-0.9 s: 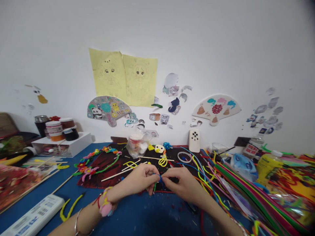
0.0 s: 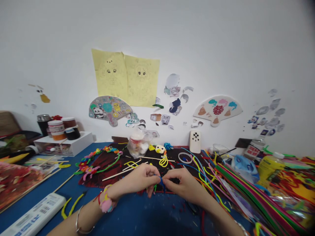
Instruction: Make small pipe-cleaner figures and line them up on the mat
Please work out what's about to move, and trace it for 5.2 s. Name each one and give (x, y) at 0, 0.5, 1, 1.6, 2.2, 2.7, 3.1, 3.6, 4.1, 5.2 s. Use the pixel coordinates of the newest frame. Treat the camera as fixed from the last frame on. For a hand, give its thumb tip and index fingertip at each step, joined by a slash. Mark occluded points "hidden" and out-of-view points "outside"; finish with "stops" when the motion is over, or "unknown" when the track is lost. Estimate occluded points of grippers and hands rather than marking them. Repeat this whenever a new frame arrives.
short blue pipe cleaner: (161, 180) (161, 180) (161, 177) (160, 168) (159, 170) (161, 174) (161, 177) (162, 175) (162, 177) (162, 172)
left hand: (160, 179)/(159, 184) (161, 181)/(160, 184) (160, 176)/(159, 179) (158, 170)/(159, 167) (158, 172)/(162, 169) (160, 175)/(159, 180) (160, 179)/(158, 186) (157, 177)/(155, 178) (157, 179)/(155, 180) (161, 172)/(158, 181)
right hand: (165, 181)/(162, 189) (164, 180)/(163, 190) (165, 174)/(162, 187) (165, 173)/(162, 169) (161, 174)/(160, 183) (163, 174)/(165, 181) (162, 178)/(166, 188) (164, 177)/(169, 189) (165, 179)/(166, 191) (164, 174)/(161, 185)

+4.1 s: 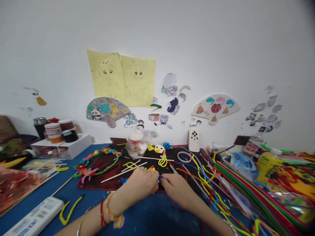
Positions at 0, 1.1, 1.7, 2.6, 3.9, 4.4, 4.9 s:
short blue pipe cleaner: (160, 177) (159, 172) (160, 171) (159, 170) stops
left hand: (155, 180)/(153, 181) (159, 172)/(156, 181) (160, 172)/(159, 178) (154, 173)/(151, 178) (159, 170)/(160, 171) (156, 173)/(159, 176) (159, 171)/(161, 174)
right hand: (163, 179)/(165, 191) (162, 174)/(159, 185) (164, 173)/(165, 183) (160, 172)/(164, 183) (160, 172)/(160, 175) (163, 171)/(160, 170) (164, 171)/(159, 169)

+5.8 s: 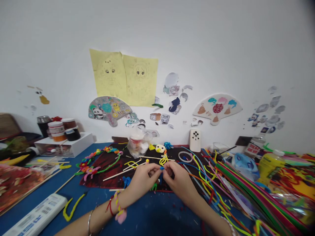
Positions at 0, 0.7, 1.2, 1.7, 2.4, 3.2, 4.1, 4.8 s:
short blue pipe cleaner: (162, 168) (164, 167) (164, 171) (165, 172) (166, 175) (165, 177) (162, 201) (165, 172)
left hand: (161, 172)/(163, 173) (162, 168)/(162, 177) (166, 176)/(162, 184) (165, 178)/(162, 186) (158, 179)/(161, 180) (158, 175)/(160, 177) (156, 197)/(160, 202) (160, 174)/(162, 172)
right hand: (166, 171)/(164, 173) (168, 168)/(165, 166) (170, 173)/(165, 169) (170, 171)/(166, 172) (168, 176)/(166, 174) (168, 178)/(161, 173) (166, 209)/(162, 194) (168, 174)/(164, 171)

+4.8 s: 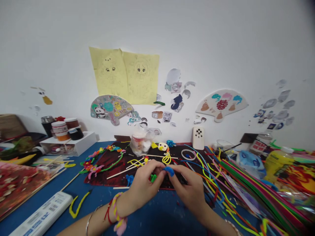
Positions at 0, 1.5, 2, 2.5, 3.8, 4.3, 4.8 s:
short blue pipe cleaner: (169, 170) (163, 170) (161, 174) (162, 172) (166, 167) (169, 167) (168, 169)
left hand: (164, 172)/(165, 171) (162, 168)/(164, 167) (157, 174)/(155, 177) (159, 171)/(156, 172) (164, 164)/(166, 176) (168, 169)/(170, 175) (164, 167)/(168, 177)
right hand: (171, 173)/(168, 170) (165, 169)/(163, 170) (163, 175)/(163, 183) (162, 172)/(166, 182) (172, 166)/(168, 163) (173, 168)/(171, 165) (174, 169)/(175, 172)

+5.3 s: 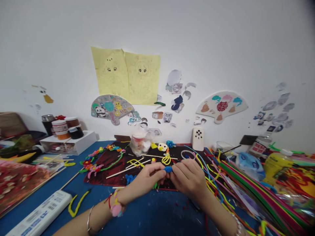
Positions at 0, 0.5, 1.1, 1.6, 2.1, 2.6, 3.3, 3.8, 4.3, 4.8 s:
short blue pipe cleaner: (168, 170) (168, 171) (166, 171) (163, 168) (165, 166) (167, 167) (169, 204) (167, 206) (164, 207) (166, 212)
left hand: (168, 172)/(165, 180) (164, 174)/(165, 182) (164, 173)/(165, 174) (161, 170)/(159, 178) (162, 168)/(162, 176) (165, 169)/(160, 179) (169, 210)/(168, 222) (167, 210)/(165, 222) (165, 211)/(164, 223) (164, 203)/(165, 221)
right hand: (172, 170)/(174, 175) (172, 172)/(171, 171) (170, 171)/(174, 177) (167, 172)/(168, 176) (167, 168)/(168, 173) (169, 169)/(170, 175) (170, 206)/(166, 206) (171, 206)/(167, 207) (169, 206)/(167, 209) (171, 206)/(169, 211)

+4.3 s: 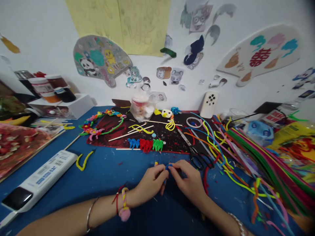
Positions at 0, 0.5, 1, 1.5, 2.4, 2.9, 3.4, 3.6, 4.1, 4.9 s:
short blue pipe cleaner: (168, 168) (169, 171) (169, 171) hidden hidden hidden hidden hidden hidden (161, 157)
black-handled scissors: (190, 147) (190, 147) (190, 147) (190, 147) (177, 159) (175, 160) (176, 160) (176, 160) (177, 161) (190, 141)
left hand: (169, 171)/(167, 179) (168, 165)/(168, 178) (172, 170)/(170, 172) (168, 162)/(163, 161) (163, 157)/(163, 159) stops
right hand: (173, 167)/(171, 169) (174, 167)/(172, 171) (182, 162)/(179, 159) (198, 160)/(203, 155) (185, 171)/(190, 157) (184, 169)/(187, 160) (184, 169)/(188, 159) (185, 168)/(187, 159) (192, 167)/(189, 162) (193, 157)/(202, 147)

